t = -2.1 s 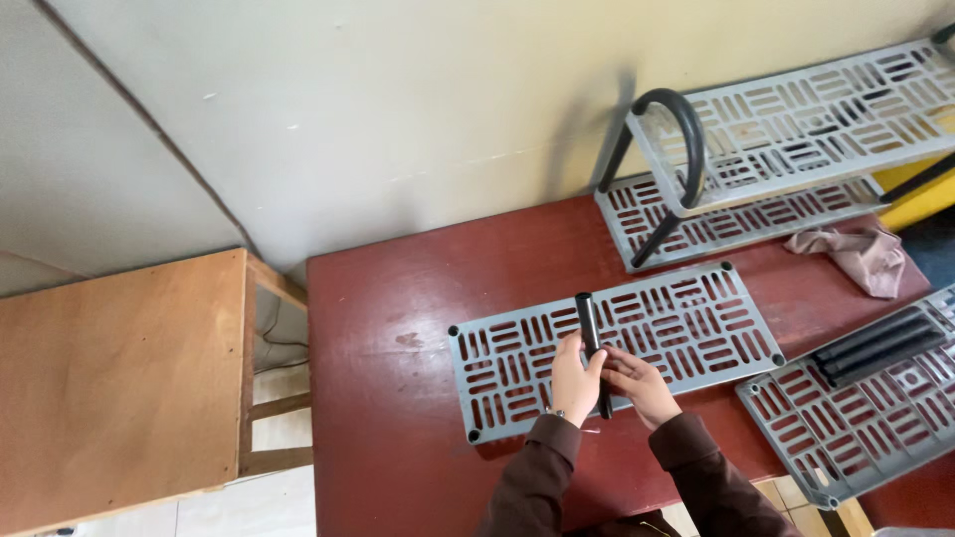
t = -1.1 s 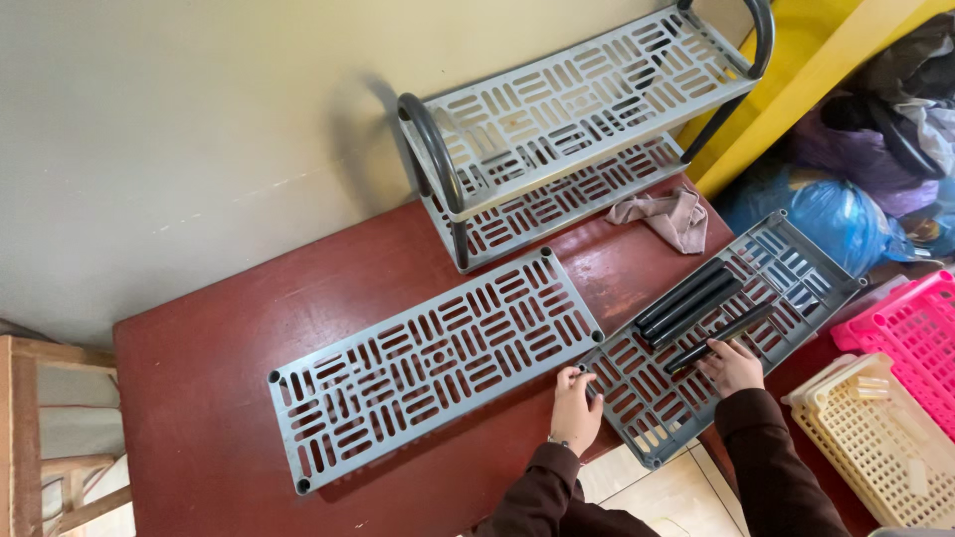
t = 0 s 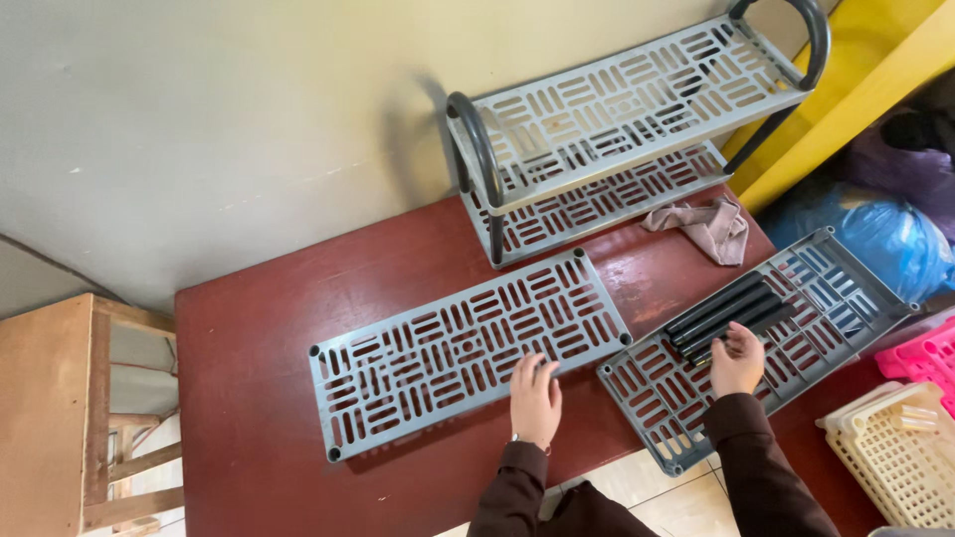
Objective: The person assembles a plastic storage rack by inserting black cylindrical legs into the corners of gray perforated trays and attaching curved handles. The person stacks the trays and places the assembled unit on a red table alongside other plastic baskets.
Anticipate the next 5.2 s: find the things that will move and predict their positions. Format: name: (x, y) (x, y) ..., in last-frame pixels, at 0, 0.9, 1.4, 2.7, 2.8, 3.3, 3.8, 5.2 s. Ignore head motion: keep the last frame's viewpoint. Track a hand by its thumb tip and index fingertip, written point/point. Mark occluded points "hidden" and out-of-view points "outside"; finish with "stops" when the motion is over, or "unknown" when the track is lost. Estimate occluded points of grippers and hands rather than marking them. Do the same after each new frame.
gray perforated tray with short black feet: (470, 348) (469, 343) (447, 337) (442, 353) (444, 354) (438, 355) (438, 363) (428, 361)
left hand: (554, 380)/(553, 365) (417, 416)/(428, 378) (364, 378)/(368, 354) (371, 317)/(378, 313) (372, 320)/(381, 317) (389, 344)/(374, 320) (414, 400)/(389, 372) (314, 462)/(310, 445)
right hand: (716, 335)/(732, 320) (616, 339)/(626, 310) (617, 303)/(626, 277) (552, 283)/(571, 259) (547, 295)/(566, 269) (454, 384)/(455, 352) (456, 403)/(455, 362) (367, 451)/(364, 411)

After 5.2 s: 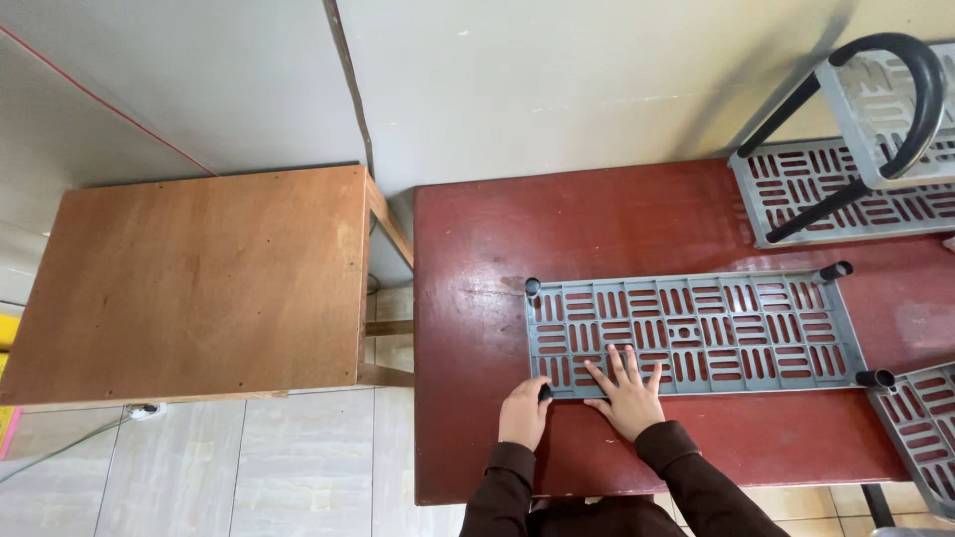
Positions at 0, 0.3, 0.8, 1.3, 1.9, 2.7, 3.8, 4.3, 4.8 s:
left hand: (548, 397)/(546, 379) (547, 401)/(548, 388) (549, 401)/(555, 381) (545, 402)/(549, 382) (552, 395)/(548, 392) (567, 382)/(557, 388) (558, 397)/(556, 381) (677, 412)/(671, 372) (758, 399)/(762, 359)
right hand: (587, 401)/(588, 361) (588, 404)/(588, 362) (588, 404)/(588, 362) (589, 404)/(589, 363) (588, 405)/(588, 363) (591, 405)/(591, 363) (718, 357)/(728, 334) (851, 372)/(868, 342) (844, 369)/(852, 349)

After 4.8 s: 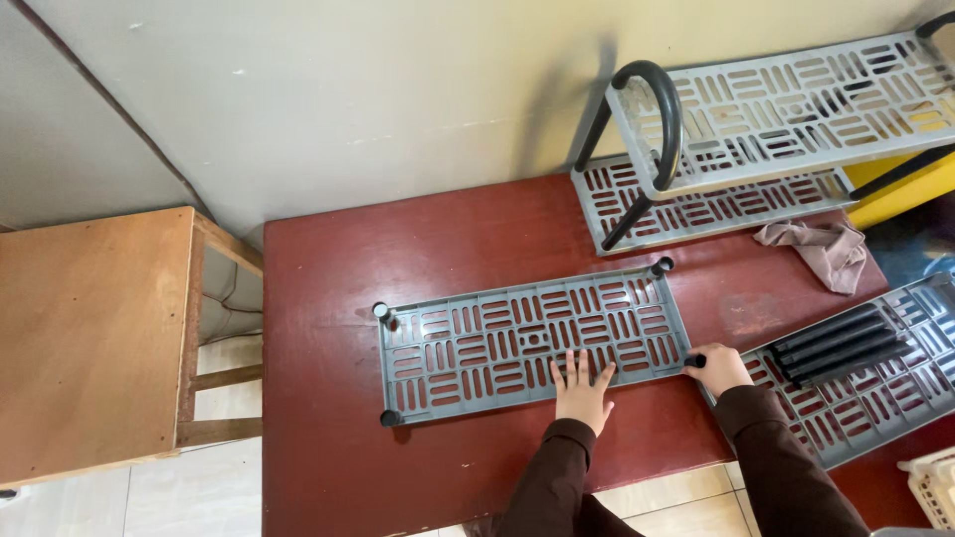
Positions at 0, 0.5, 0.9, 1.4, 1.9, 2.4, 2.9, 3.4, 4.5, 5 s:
gray perforated tray with short black feet: (533, 340) (529, 341) (523, 343) (523, 343) (526, 335) (535, 336) (546, 346) (586, 356) (927, 399) (920, 397)
left hand: (610, 404)/(611, 364) (631, 396)/(621, 340) (640, 396)/(625, 346) (640, 396)/(624, 344) (506, 358)/(481, 331) (436, 372)/(398, 351) (412, 370)/(381, 349) (430, 388)/(424, 377) (736, 445)/(720, 400) (764, 470)/(741, 423)
right hand: (679, 366)/(686, 346) (677, 372)/(688, 362) (671, 380)/(682, 372) (671, 384)/(677, 370) (680, 364)/(688, 354) (687, 360)/(692, 350) (724, 358)/(737, 348) (784, 374)/(795, 368) outside outside

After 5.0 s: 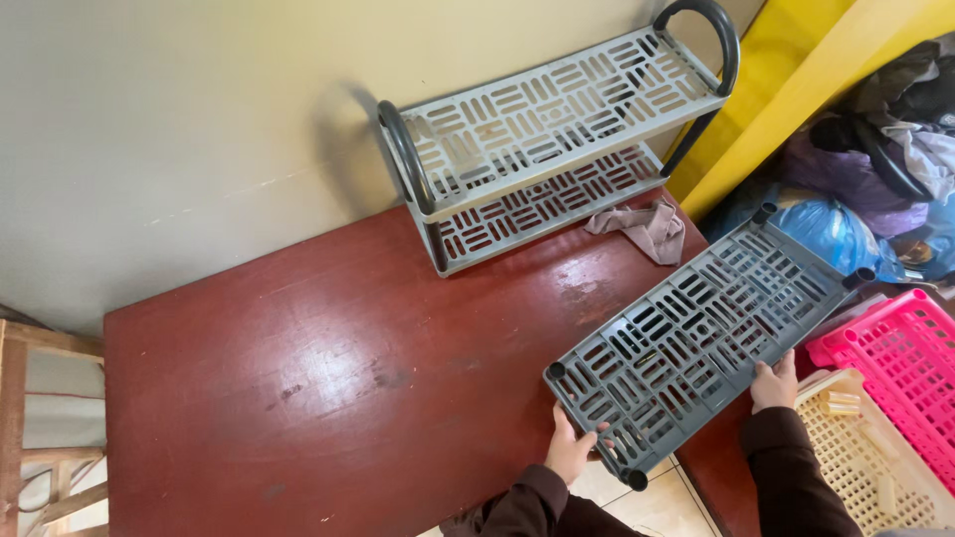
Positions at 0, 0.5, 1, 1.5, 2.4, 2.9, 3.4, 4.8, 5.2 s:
gray perforated tray with short black feet: (701, 334) (701, 335) (692, 331) (694, 324) (668, 307) (562, 322) (536, 317) (398, 296) (318, 312)
left hand: (592, 434)/(572, 395) (583, 423)/(562, 405) (578, 419)/(542, 393) (550, 381)/(535, 358) (523, 393)/(499, 359) (432, 390)/(417, 356) (415, 391)/(402, 360) (458, 393)/(411, 362) (461, 380)/(413, 357)
right hand: (756, 350)/(783, 320) (742, 353)/(787, 334) (727, 360)/(746, 337) (739, 353)/(765, 324) (704, 372)/(736, 354) (733, 337)/(765, 336) (710, 339)/(725, 331) (599, 319)/(623, 275) (556, 340)/(556, 294)

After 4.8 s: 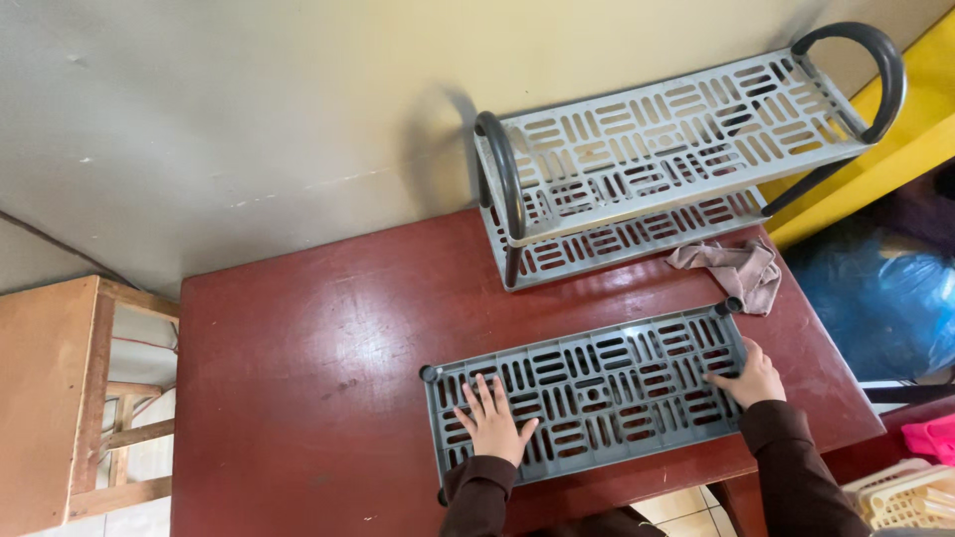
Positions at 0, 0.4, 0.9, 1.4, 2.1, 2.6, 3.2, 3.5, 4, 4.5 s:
gray perforated tray with short black feet: (592, 394) (512, 402) (440, 401) (368, 398) stops
pinkish cloth: (739, 272) (739, 272) (739, 272) (765, 283) (812, 364) stops
two-tier gray plastic rack: (657, 161) (657, 161) (657, 161) (657, 161) (657, 161) (667, 155) (709, 188) (702, 201) (713, 205) (718, 209)
curved black handle: (503, 157) (503, 157) (503, 157) (503, 157) (503, 157) (510, 151) (545, 189) (554, 203) (556, 218) (558, 220)
left hand: (536, 419)/(493, 377) (542, 407)/(496, 372) (581, 403)/(538, 364) (546, 400)/(517, 361) (516, 356)/(478, 324) (535, 234)/(507, 212) (557, 274)/(552, 259) (569, 288)/(568, 278) (575, 305)/(576, 298) (577, 305)/(575, 297)
right hand: (704, 374)/(742, 330) (649, 385)/(657, 334) (638, 343)/(646, 307) (762, 327)/(766, 307) (757, 291)/(766, 280) (732, 203)/(758, 177) (766, 234)/(802, 211) (773, 243)/(806, 219) (784, 255)/(833, 226) (747, 287)/(741, 286)

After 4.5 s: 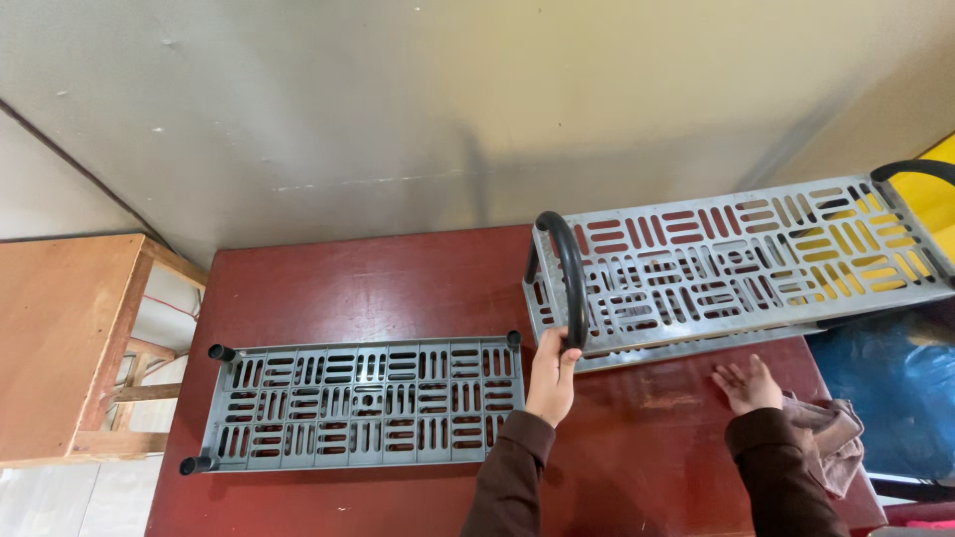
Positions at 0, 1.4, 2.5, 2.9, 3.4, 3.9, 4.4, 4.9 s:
two-tier gray plastic rack: (731, 270) (698, 284) (663, 295) (680, 296) (675, 294) (686, 294) (693, 288) (690, 286)
curved black handle: (569, 261) (535, 335) (433, 383) (454, 374) (443, 371) (465, 364) (490, 349) (493, 341)
left hand: (578, 344)/(578, 336) (574, 409)/(573, 399) (572, 440)/(554, 393) (574, 439)/(577, 395) (575, 439)/(576, 400) (533, 310)/(505, 268) (525, 294)/(521, 285) (531, 291)/(528, 273)
right hand: (756, 350)/(751, 348) (695, 355)/(690, 349) (590, 409)/(605, 375) (581, 386)/(588, 385) (590, 384)/(589, 380) (591, 391)/(591, 383) (590, 394)/(590, 389) (602, 393)/(599, 382)

